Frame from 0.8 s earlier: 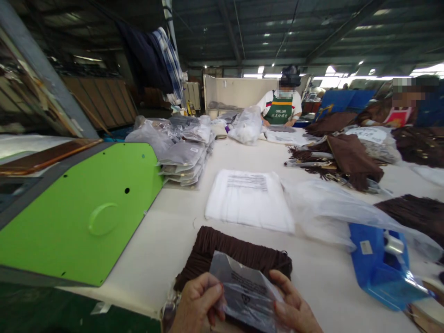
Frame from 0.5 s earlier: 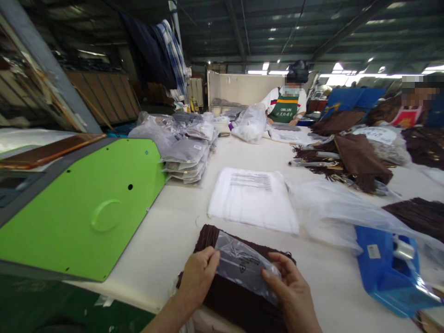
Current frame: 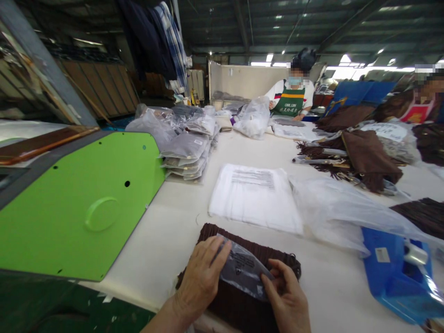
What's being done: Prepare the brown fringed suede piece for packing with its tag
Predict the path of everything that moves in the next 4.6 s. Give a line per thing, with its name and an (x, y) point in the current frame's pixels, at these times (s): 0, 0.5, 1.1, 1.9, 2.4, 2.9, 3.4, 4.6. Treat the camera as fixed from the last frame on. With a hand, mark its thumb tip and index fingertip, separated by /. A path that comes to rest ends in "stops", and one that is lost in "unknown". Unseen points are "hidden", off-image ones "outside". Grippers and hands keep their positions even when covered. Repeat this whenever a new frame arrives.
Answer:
small clear printed plastic pouch: (243, 268) (237, 266) (227, 257) (228, 252) stops
brown cardboard hang tag: hidden hidden hidden (170, 328) outside outside (153, 319) (230, 271)
plastic-wrapped strap: hidden hidden outside outside outside outside hidden (162, 319)
left hand: (217, 259)/(229, 245) (226, 270)/(236, 257) (160, 331)/(163, 308) (162, 330)/(168, 320) (161, 328)/(172, 315) (146, 321)/(163, 325) (158, 272)/(172, 298) (216, 253)/(233, 275)
right hand: (264, 274)/(268, 263) (249, 280)/(244, 262) (237, 279)/(237, 252) (239, 281)/(237, 255) (241, 283)/(239, 256) (241, 282)/(239, 255) (242, 282)/(238, 257) (247, 284)/(234, 268)

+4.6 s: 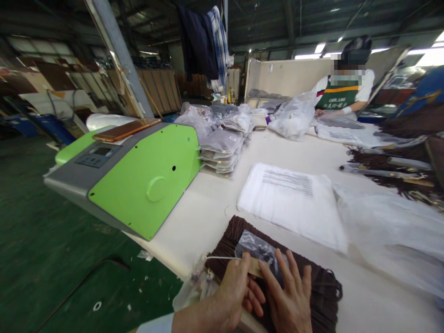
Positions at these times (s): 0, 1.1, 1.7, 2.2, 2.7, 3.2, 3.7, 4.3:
plastic-wrapped strap: (194, 285) (170, 289) (269, 259) (267, 248) (256, 254) stops
left hand: (245, 244)/(259, 270) (172, 284)/(169, 287) (252, 263)/(254, 267) (254, 253)/(258, 254) (265, 212)/(269, 207) (268, 212)/(266, 206) (269, 215)/(267, 209) (284, 214)/(282, 211)
right hand: (274, 284)/(262, 263) (265, 286)/(258, 268) (269, 288)/(258, 267) (269, 274)/(265, 255) (291, 218)/(288, 214) (292, 215)/(288, 217) (288, 210)/(292, 214) (287, 208)/(292, 214)

